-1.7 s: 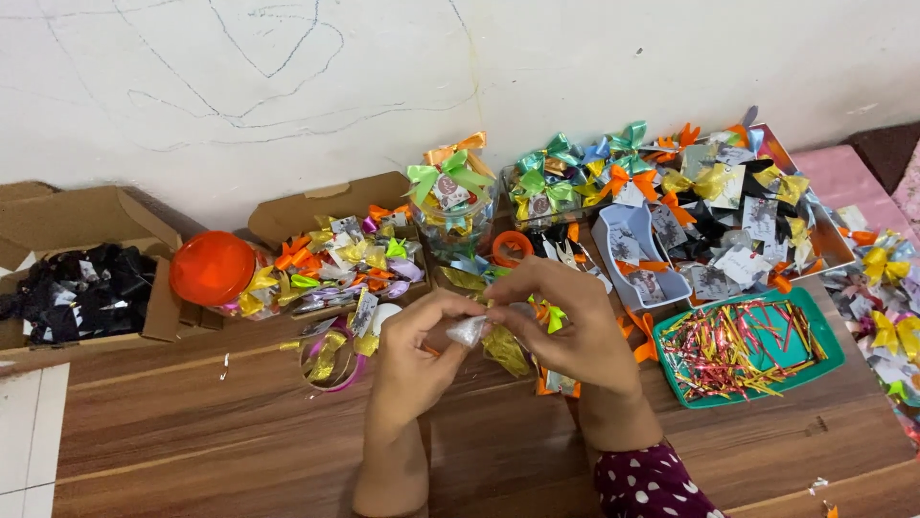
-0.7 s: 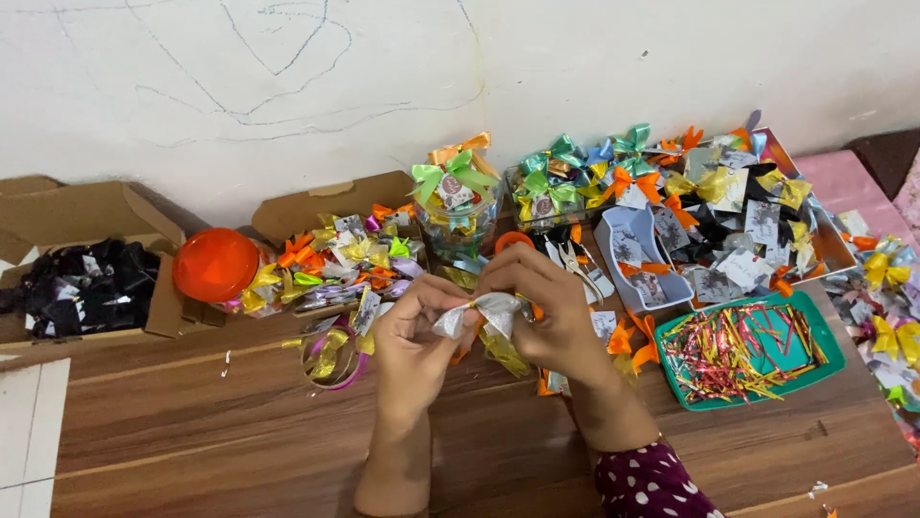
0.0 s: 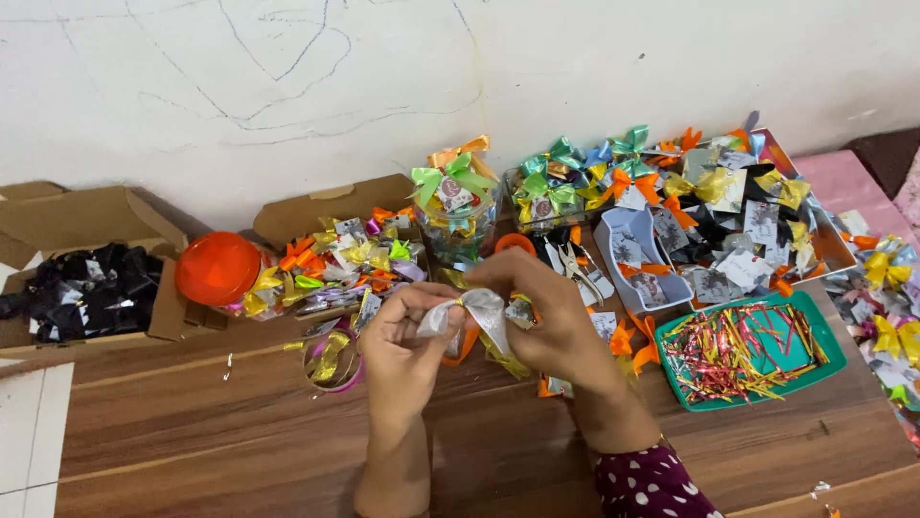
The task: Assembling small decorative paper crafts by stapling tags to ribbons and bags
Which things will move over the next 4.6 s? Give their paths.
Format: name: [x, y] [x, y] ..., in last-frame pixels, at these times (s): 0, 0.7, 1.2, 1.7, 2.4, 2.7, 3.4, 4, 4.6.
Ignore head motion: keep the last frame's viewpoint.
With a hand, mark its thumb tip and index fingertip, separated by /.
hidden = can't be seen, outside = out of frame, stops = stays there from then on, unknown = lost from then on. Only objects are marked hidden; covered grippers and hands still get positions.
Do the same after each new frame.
silver ribbon bow: [464, 311] [461, 318] [461, 316] [464, 325] [476, 297] [466, 288] [455, 291] [460, 297] [427, 303]
printed paper tag: hidden hidden hidden hidden hidden hidden hidden [689, 177] [466, 274]
left hand: [462, 312]/[454, 307] [475, 322]/[465, 296] [469, 315]/[466, 293] [476, 324]/[473, 305] [458, 308]/[459, 282] [446, 300]/[447, 274] [442, 303]/[435, 278] stops
right hand: [476, 312]/[461, 285] [487, 289]/[470, 291] [496, 293]/[477, 305] [493, 306]/[481, 315] [638, 265]/[638, 247] [630, 266]/[633, 254] [650, 240]/[651, 247] [684, 197]/[700, 214] [474, 290]/[469, 262]

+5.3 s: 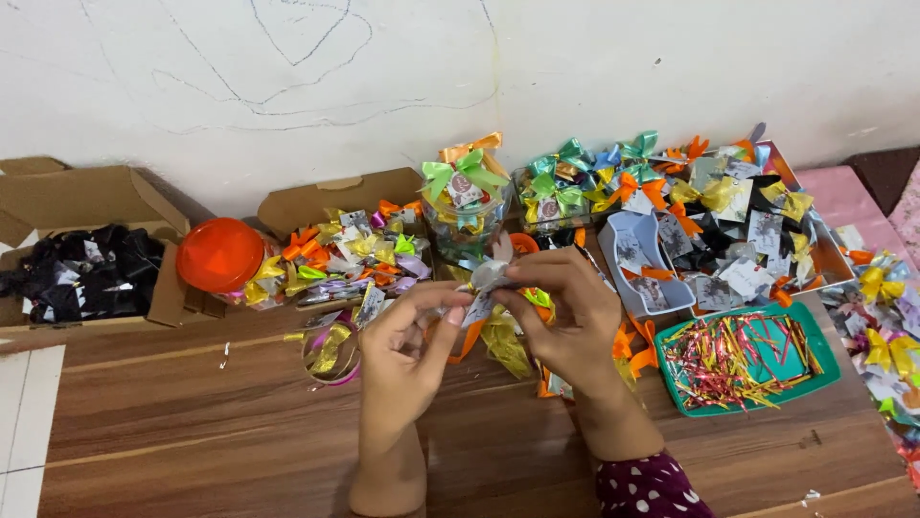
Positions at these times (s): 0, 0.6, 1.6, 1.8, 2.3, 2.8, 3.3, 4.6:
silver ribbon bow: [480, 285] [482, 287] [489, 308] [494, 304] [503, 300] [517, 296] [510, 301] [491, 309]
printed paper tag: [480, 304] [479, 313] [483, 322] [484, 324] [480, 328] [503, 316] [507, 331] hidden
left hand: [458, 310]/[467, 297] [454, 308]/[456, 292] [485, 329]/[490, 319] [496, 350]/[495, 321] [498, 329]/[495, 323] [486, 327]/[510, 323] [479, 332]/[504, 314] [486, 316]/[487, 308]
right hand: [500, 288]/[509, 269] [497, 297]/[507, 287] [508, 297]/[494, 296] [521, 297]/[505, 295] [512, 304]/[522, 299] [521, 296]/[533, 300] [521, 302]/[531, 306] [529, 298]/[525, 282]

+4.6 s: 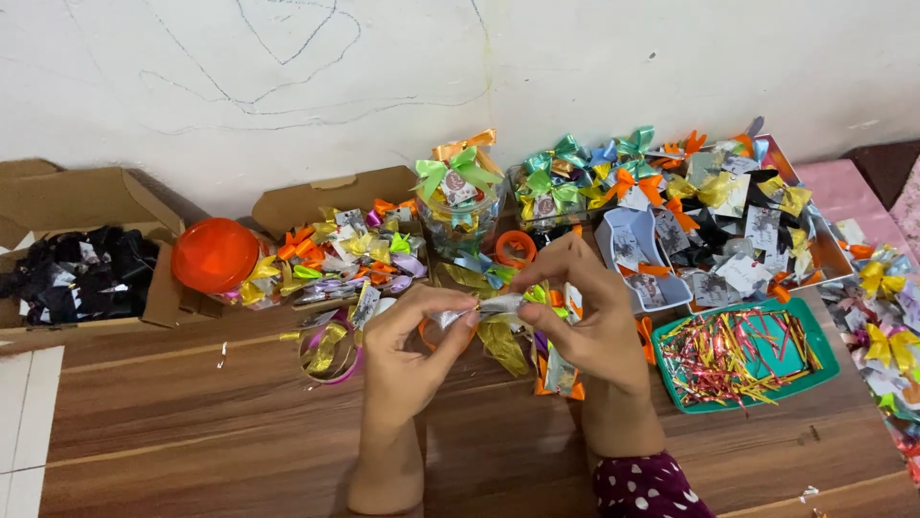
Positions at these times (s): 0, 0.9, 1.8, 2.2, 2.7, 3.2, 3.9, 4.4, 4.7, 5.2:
silver ribbon bow: [480, 308] [481, 304] [467, 314] [457, 317] [465, 320] [455, 317] [485, 300] [496, 308] [490, 297] [476, 299]
left hand: [476, 315]/[477, 307] [477, 318]/[475, 304] [489, 320]/[487, 303] [485, 317]/[481, 305] [485, 319]/[481, 312] [479, 311]/[474, 302] [481, 324]/[478, 324] [494, 328]/[485, 323] [479, 305]/[478, 308] [473, 305]/[464, 308]
right hand: [517, 296]/[514, 280] [516, 293]/[502, 286] [501, 299]/[488, 308] [480, 302]/[483, 304] [484, 307]/[477, 304] [488, 295]/[481, 307] [511, 295]/[514, 287] [517, 307]/[521, 288] [506, 302]/[505, 270] [504, 292]/[501, 285]

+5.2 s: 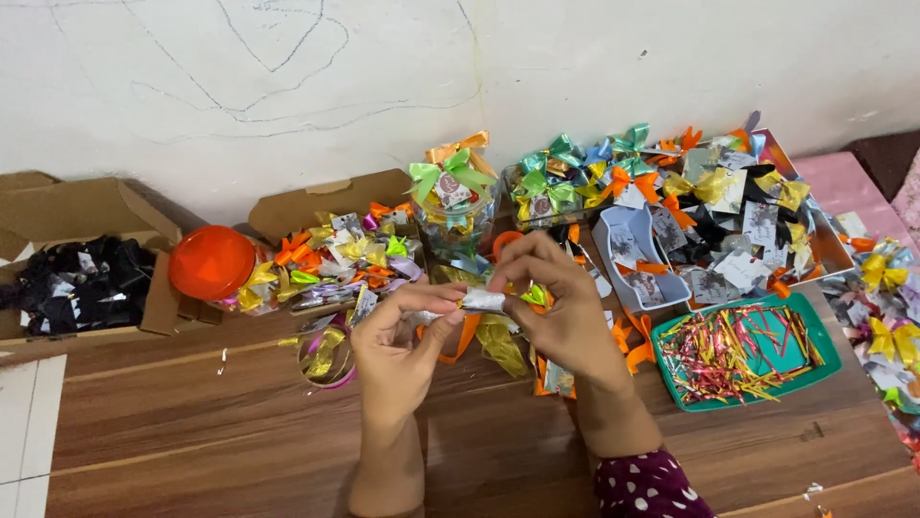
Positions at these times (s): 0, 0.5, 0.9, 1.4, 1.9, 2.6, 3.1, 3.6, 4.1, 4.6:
silver ribbon bow: [467, 302] [463, 306] [467, 308] [467, 303] [465, 297] [484, 285] [470, 294] [468, 290] [465, 291] [559, 234]
printed paper tag: hidden hidden hidden [485, 320] [475, 317] [485, 309] [478, 310] [473, 309] [472, 315] [550, 248]
left hand: [464, 308]/[455, 311] [458, 307]/[452, 308] [459, 309]/[464, 307] [465, 303]/[465, 301] [473, 309]/[460, 277] [449, 308]/[458, 291] [465, 309]/[446, 278] [463, 300]/[453, 282] [464, 298]/[458, 286] [448, 300]/[433, 261]
right hand: [495, 295]/[491, 288] [499, 312]/[478, 304] [491, 301]/[476, 292] [495, 288]/[480, 287] [491, 296]/[488, 256] [501, 281]/[494, 265] [491, 300]/[488, 256] [488, 299]/[488, 228] [488, 296]/[484, 240] [568, 232]/[572, 203]

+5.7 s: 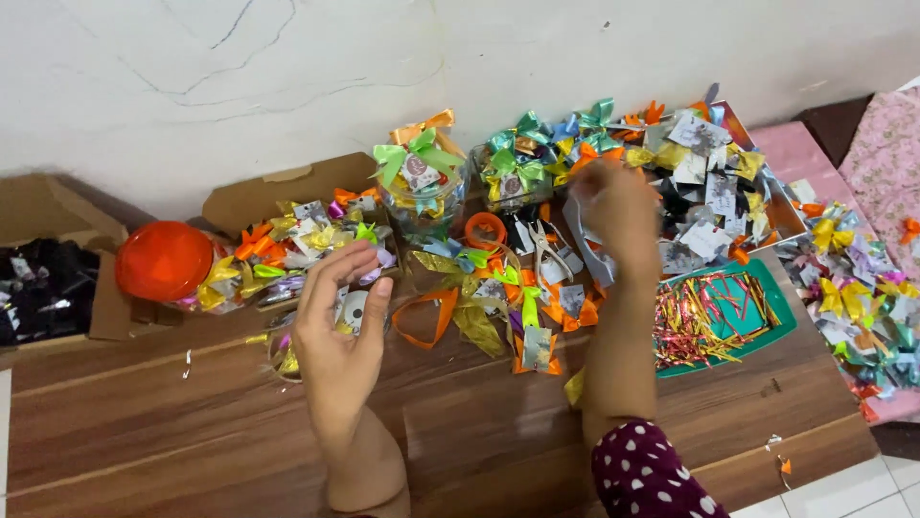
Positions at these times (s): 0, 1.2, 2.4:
gold mesh ribbon: [438, 263] [451, 260] [417, 247]
left hand: [385, 276]/[373, 254] [437, 304]/[453, 296] [394, 274]/[389, 262]
right hand: [580, 191]/[582, 189] [487, 255]/[484, 195] [432, 265]/[450, 261]

